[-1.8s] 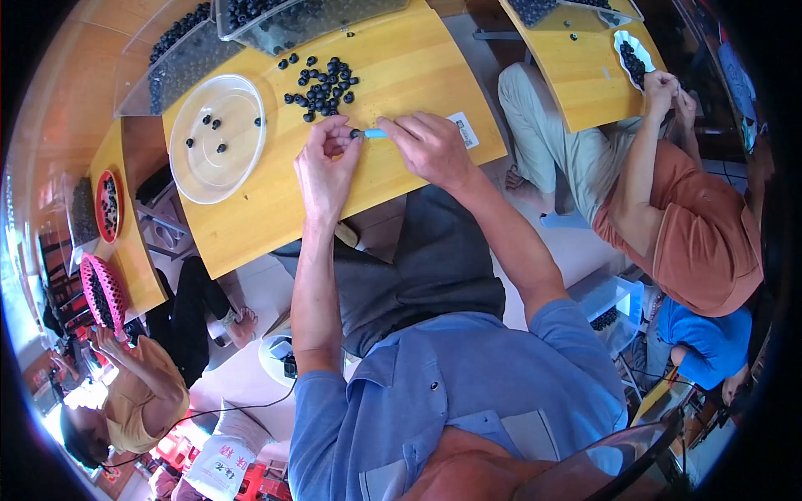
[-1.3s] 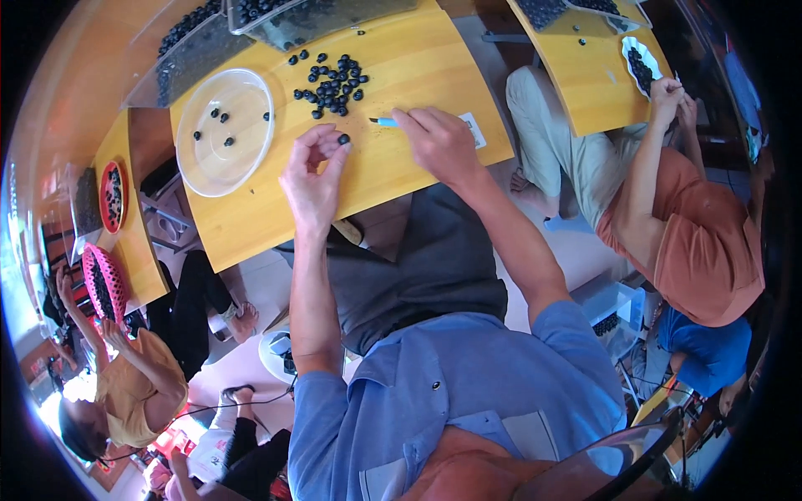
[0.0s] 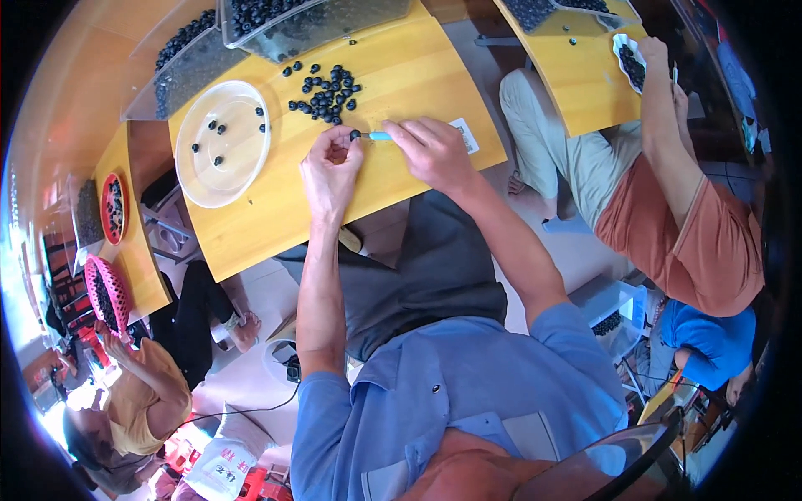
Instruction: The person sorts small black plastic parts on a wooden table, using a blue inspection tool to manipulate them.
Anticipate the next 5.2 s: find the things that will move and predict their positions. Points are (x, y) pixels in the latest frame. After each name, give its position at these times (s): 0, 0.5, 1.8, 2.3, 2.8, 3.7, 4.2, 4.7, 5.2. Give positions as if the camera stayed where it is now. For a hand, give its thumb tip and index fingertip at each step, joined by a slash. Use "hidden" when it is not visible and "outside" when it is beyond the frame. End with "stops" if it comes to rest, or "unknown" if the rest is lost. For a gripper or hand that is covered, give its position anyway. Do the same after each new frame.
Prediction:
small black plastic part: (355, 134) (363, 135) (242, 134) stops
small black plastic part: hidden hidden (338, 121) (349, 126) (340, 131) (360, 135) (337, 141) (227, 191) (227, 191)
left hand: (357, 140)/(350, 131) (365, 140)/(355, 133) (323, 135)/(330, 119) (340, 137)/(349, 121) (342, 137)/(335, 128) (363, 140)/(353, 135) (340, 147)/(329, 140) (288, 131)/(288, 117) (335, 124)/(329, 113)

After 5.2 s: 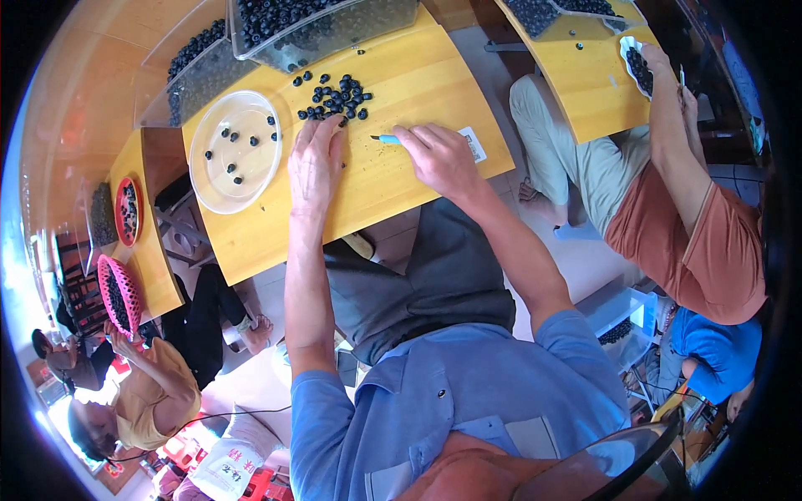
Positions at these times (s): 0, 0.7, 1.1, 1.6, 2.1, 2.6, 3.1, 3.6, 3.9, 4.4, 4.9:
small black plastic part: hidden (315, 127) (337, 132) (349, 141) (362, 151) (367, 151) (368, 153) (351, 156) (295, 164) (215, 181) (215, 181)
small black plastic part: hidden hidden hidden hidden hidden hidden hidden hidden hidden (322, 131) (334, 143)
left hand: (343, 133)/(337, 123) (326, 128)/(318, 119) (343, 135)/(334, 128) (343, 142)/(339, 138) (367, 154)/(357, 145) (371, 154)/(361, 147) (374, 156)/(363, 151) (355, 161)/(344, 150) (232, 155)/(225, 147) (319, 143)/(317, 129) (327, 137)/(321, 136)

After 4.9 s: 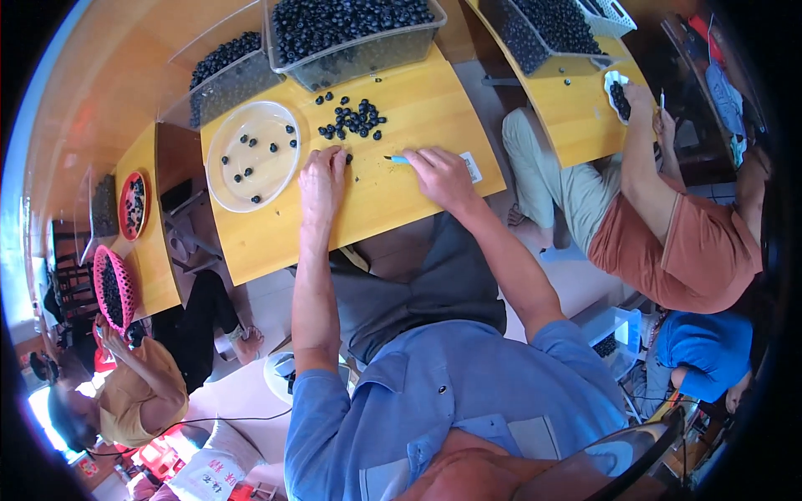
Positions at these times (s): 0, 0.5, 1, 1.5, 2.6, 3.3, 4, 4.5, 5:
blue inspection tool: (400, 160) (409, 157) (402, 158) (403, 157) (396, 177) (402, 164) stops
small black plastic part: (348, 158) (354, 160) (348, 161) (345, 161) (381, 175) (378, 174) (294, 157) (239, 148) (239, 148)
small black plastic part: hidden hidden hidden hidden hidden hidden hidden (333, 138) (363, 165)
left hand: (342, 152)/(337, 151) (358, 164)/(353, 157) (351, 166)/(346, 155) (347, 164)/(343, 156) (382, 179)/(374, 171) (381, 180)/(374, 171) (305, 144)/(302, 126) (331, 144)/(329, 133) (367, 168)/(359, 160)
right hand: (420, 165)/(408, 152) (426, 163)/(417, 152) (418, 161)/(410, 152) (420, 163)/(413, 154) (415, 181)/(404, 166) (419, 171)/(412, 157) stops

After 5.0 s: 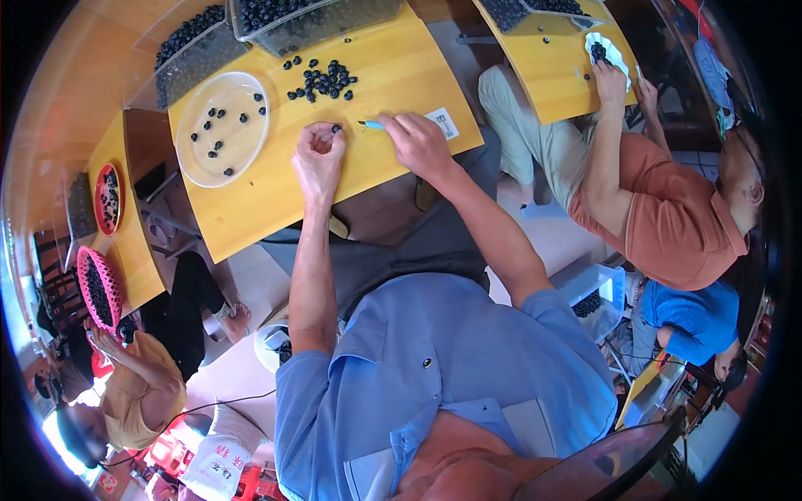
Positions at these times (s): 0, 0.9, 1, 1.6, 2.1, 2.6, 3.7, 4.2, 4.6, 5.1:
small black plastic part: (336, 128) (356, 133) (356, 134) (299, 126) (221, 112) stops
small black plastic part: hidden hidden hidden hidden hidden hidden hidden hidden (312, 116) (342, 125)
left hand: (339, 131)/(331, 124) (357, 137)/(348, 132) (356, 138)/(347, 132) (300, 133)/(292, 127) (258, 353)/(280, 338) (308, 485)/(335, 493) (301, 94)/(304, 77) (289, 108)/(289, 101) (312, 120)/(308, 113) (344, 129)/(339, 121)

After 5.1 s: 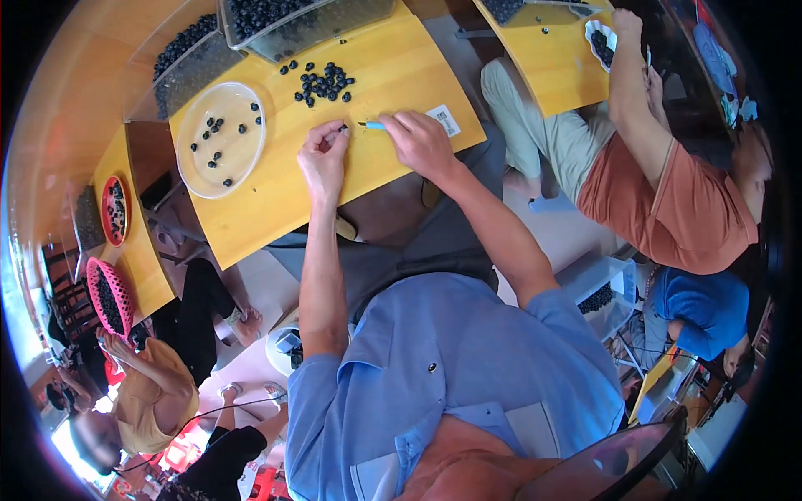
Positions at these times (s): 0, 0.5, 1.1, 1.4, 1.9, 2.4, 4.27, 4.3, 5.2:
small black plastic part: (342, 128) (355, 131) (359, 132) (339, 131) (228, 141) stops
small black plastic part: hidden hidden hidden hidden hidden hidden (356, 134) (355, 134) (249, 114)
left hand: (345, 132)/(339, 123) (358, 133)/(345, 118) (361, 134)/(345, 118) (339, 137)/(327, 124) (292, 114)/(299, 95) (339, 114)/(344, 106) (361, 137)/(353, 131) (360, 137)/(352, 131) (315, 105)/(306, 99)

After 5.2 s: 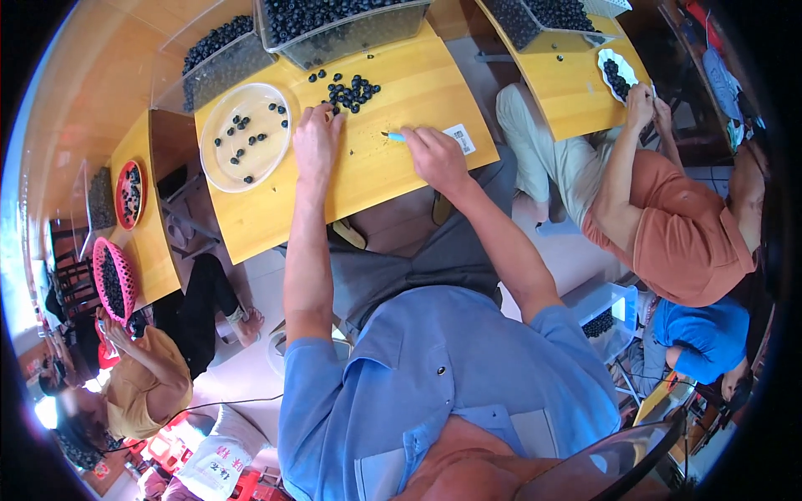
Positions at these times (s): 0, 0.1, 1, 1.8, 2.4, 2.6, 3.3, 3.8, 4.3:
small black plastic part: (330, 114) (330, 115) (331, 123) (377, 140) (377, 143) (378, 143) (375, 142) (262, 131) (267, 106)
left hand: (339, 115)/(330, 107) (340, 115)/(330, 108) (331, 123)/(328, 118) (379, 145)/(374, 137) (381, 147)/(371, 140) (381, 146)/(372, 141) (377, 145)/(369, 138) (264, 136)/(257, 129) (323, 113)/(321, 103)

